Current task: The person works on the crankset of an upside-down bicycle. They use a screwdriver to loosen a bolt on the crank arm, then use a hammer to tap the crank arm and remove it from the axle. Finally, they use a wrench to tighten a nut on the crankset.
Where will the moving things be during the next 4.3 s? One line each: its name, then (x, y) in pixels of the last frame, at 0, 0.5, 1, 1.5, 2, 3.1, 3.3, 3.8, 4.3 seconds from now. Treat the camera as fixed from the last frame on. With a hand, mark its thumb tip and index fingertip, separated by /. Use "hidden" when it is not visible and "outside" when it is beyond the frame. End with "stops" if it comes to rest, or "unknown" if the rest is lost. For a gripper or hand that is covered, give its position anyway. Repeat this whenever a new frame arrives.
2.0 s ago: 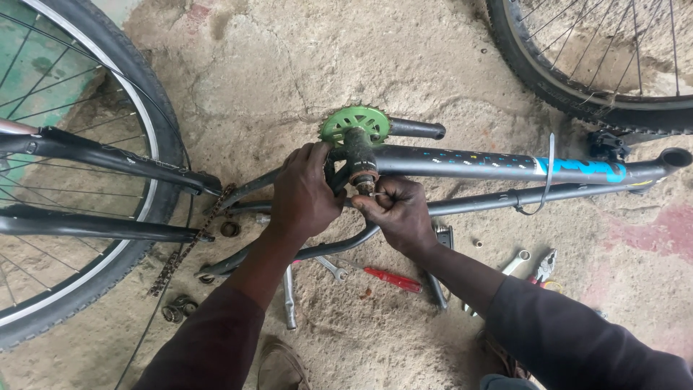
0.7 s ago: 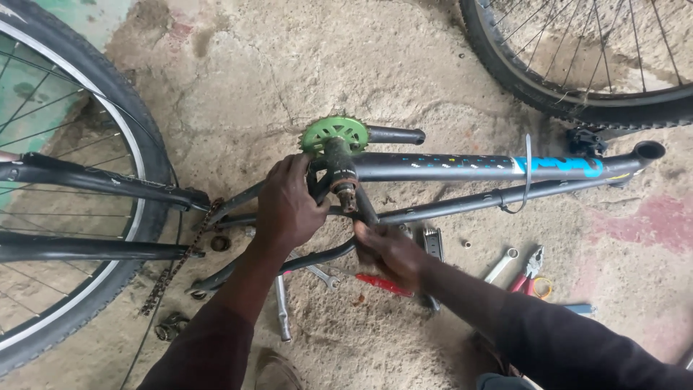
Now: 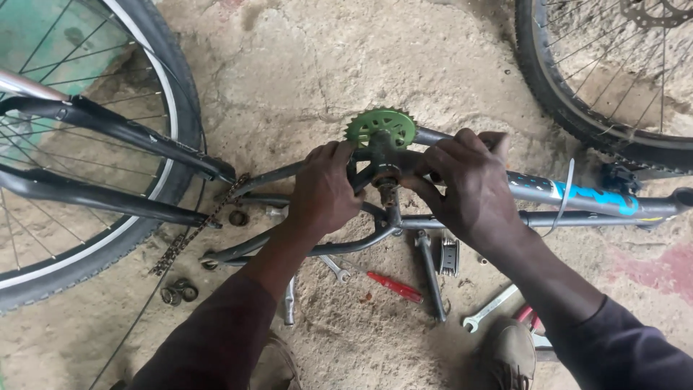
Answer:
small black screwdriver: (435, 177) (429, 174) (429, 177) (424, 184) (438, 165) (386, 141) (385, 140) (387, 149) (465, 185)
grey bicycle frame with green chainring: (422, 169) (418, 171) (420, 172) (419, 169) (426, 168) (403, 177) (404, 176) (404, 176) (420, 179)
left hand: (359, 192)/(354, 153) (360, 190)/(356, 150) (362, 192)/(356, 153) (364, 191)/(359, 152) (363, 193)/(358, 154) (367, 191)/(361, 150) (366, 189)/(360, 151) (363, 186)/(359, 150) (369, 204)/(359, 163)
right hand: (397, 182)/(422, 178) (392, 181)/(416, 176) (399, 194)/(422, 188) (393, 212)/(420, 191) (437, 174)/(433, 164) (406, 94)/(376, 126) (410, 90)/(381, 123) (406, 85)/(384, 119) (516, 155)/(473, 169)

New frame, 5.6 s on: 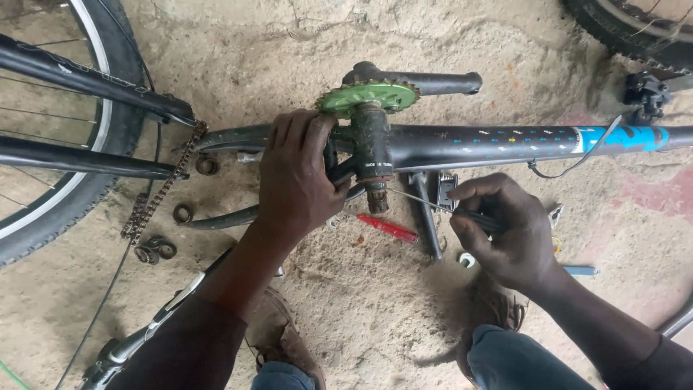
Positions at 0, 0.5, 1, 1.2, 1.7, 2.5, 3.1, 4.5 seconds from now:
red-handled screwdriver: (386, 227) (386, 227) (386, 227) (386, 227) (386, 227) (386, 227) (386, 227) (373, 246)
small black screwdriver: (460, 213) (435, 232) (413, 246) (426, 236) (437, 217) (454, 197) (450, 198) (414, 187)
grey bicycle frame with green chainring: (422, 147) (421, 147) (421, 148) (420, 149) (420, 149) (420, 150) (419, 151) (412, 165)
left hand: (348, 170)/(335, 120) (349, 169)/(334, 120) (348, 170)/(332, 115) (350, 170)/(333, 117) (348, 169)/(335, 121) (353, 172)/(332, 120) (354, 172)/(332, 119) (373, 246)/(380, 238)
right hand: (455, 220)/(458, 201) (432, 238)/(426, 221) (406, 263)/(407, 222) (415, 247)/(413, 217) (423, 224)/(419, 211) (446, 208)/(439, 190) (450, 209)/(439, 193) (417, 219)/(436, 207)

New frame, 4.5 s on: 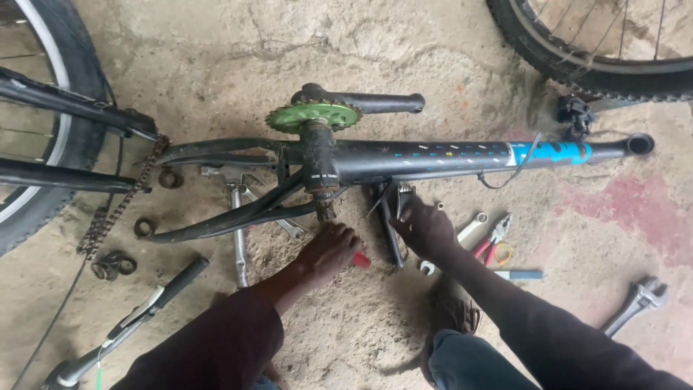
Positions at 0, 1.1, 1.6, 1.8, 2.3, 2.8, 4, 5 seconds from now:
red-handled screwdriver: (349, 253) (299, 52) (303, 41) (315, 52) (325, 72) (301, 48) (234, 63) (209, 120)
detached black crank arm: (389, 227) (416, 232) (577, 140) (501, 38) hidden hidden (450, 95) (461, 100)
left hand: (347, 254)/(353, 245) (269, 60)/(321, 55) (303, 44)/(319, 60) (322, 57)/(333, 62) (330, 84)/(327, 100) (297, 54)/(303, 68) (227, 48)/(244, 48) (228, 119)/(242, 113)
right hand: (389, 226)/(406, 214) (439, 267)/(431, 259) (520, 225)/(526, 187) (517, 122)/(505, 88) outside outside (450, 147)/(451, 145) (452, 151)/(455, 149)

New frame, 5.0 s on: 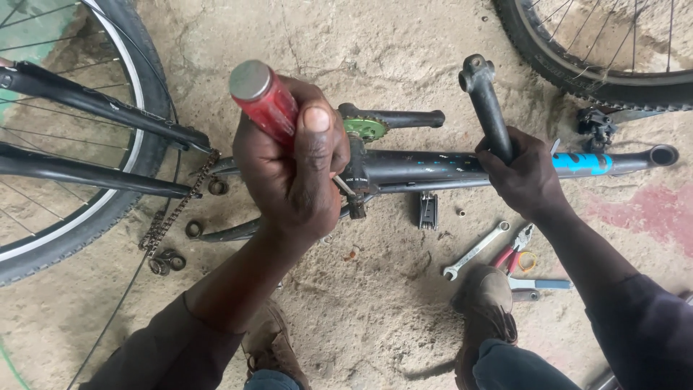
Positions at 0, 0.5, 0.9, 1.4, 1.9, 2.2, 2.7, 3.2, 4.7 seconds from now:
red-handled screwdriver: (284, 125) (261, 118) (274, 125) (408, 148) (497, 149) (472, 188) (463, 192) (463, 193) (480, 159)
detached black crank arm: (488, 110) (420, 256) (391, 265) stops
grey bicycle frame with green chainring: (406, 168) (406, 168) (406, 168) (406, 168) (405, 146) (410, 150) (411, 142) (411, 143) (406, 171)
left hand: (322, 114)/(328, 112) (295, 104)/(303, 102) (313, 117)/(317, 122) (392, 193)/(383, 157) (337, 182)/(315, 129) (336, 175)/(320, 127) (335, 171)/(321, 121) (335, 170)/(319, 122) (337, 197)/(313, 145)
right hand: (479, 160)/(481, 158) (450, 257)/(446, 248) (410, 246)/(402, 230) (440, 93)/(428, 89) (563, 126)/(548, 132) (500, 202)/(491, 191) (477, 211)/(479, 214) (477, 210)/(476, 207) (636, 85)/(598, 96)

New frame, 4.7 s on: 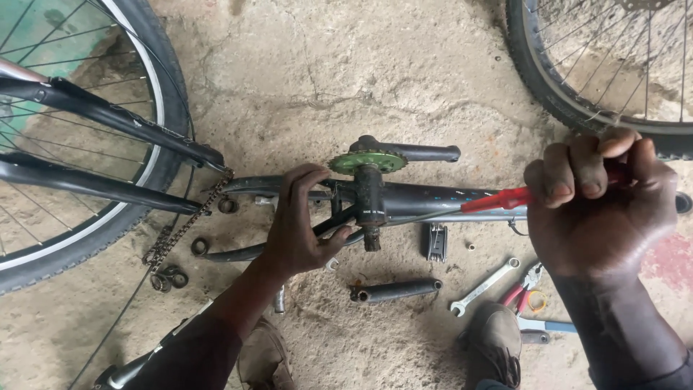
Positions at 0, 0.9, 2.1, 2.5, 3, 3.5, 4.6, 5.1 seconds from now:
red-handled screwdriver: (496, 202) (488, 204) (471, 215) (487, 208) (497, 200) (502, 179) (474, 177) (474, 169)
grey bicycle frame with green chainring: (417, 200) (413, 195) (421, 183) (430, 180) (423, 176) (421, 178) (410, 189) (448, 199)
left hand: (350, 224)/(329, 173) (356, 187)/(356, 157) (360, 175)/(359, 136) (369, 198)/(365, 140) (364, 201)/(365, 149) (364, 199)/(365, 153) (352, 195)/(354, 157) (468, 197)/(474, 148)
right hand: (650, 144)/(614, 152) (675, 149)/(630, 171) (501, 232)/(494, 210) (502, 225)/(503, 206) (524, 223)/(533, 195) (638, 149)/(639, 173) (641, 101)/(618, 164) (661, 76)/(576, 112)

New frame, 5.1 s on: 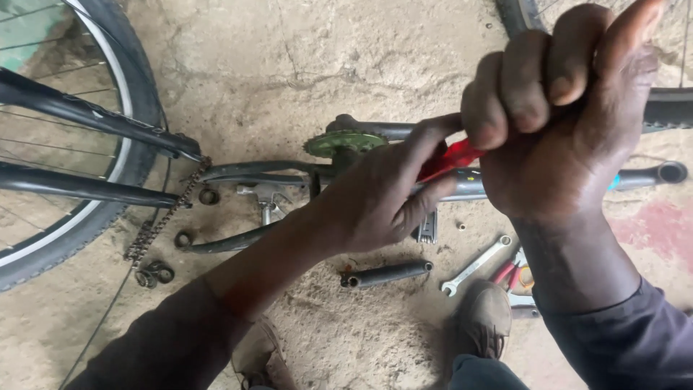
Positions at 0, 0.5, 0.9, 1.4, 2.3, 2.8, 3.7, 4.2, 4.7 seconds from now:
red-handled screwdriver: (449, 160) (459, 120) (417, 97) (318, 136) (224, 219) stops
small black screwdriver: hidden hidden hidden hidden hidden (376, 208) (393, 253) (388, 250) (365, 245)
detached black crank arm: (388, 274) (370, 277) (384, 274) (373, 274) stops
grey bicycle frame with green chainring: (460, 186) (460, 186) (460, 186) (460, 186) (388, 181) (380, 180) (402, 179) stops
left hand: (449, 184)/(455, 130) (425, 167)/(447, 135) (397, 151)/(416, 126) (305, 155)/(305, 126) (333, 204)/(338, 182) (373, 226)/(374, 196) (359, 233)/(348, 186) stops
right hand: (671, 41)/(567, 87) (383, 293)/(372, 264) (400, 262)/(395, 258) (435, 230)/(414, 205) (400, 236)/(403, 228) (367, 218)/(379, 168) (399, 256)/(390, 263) (391, 250)/(373, 259) (370, 244)/(359, 259)

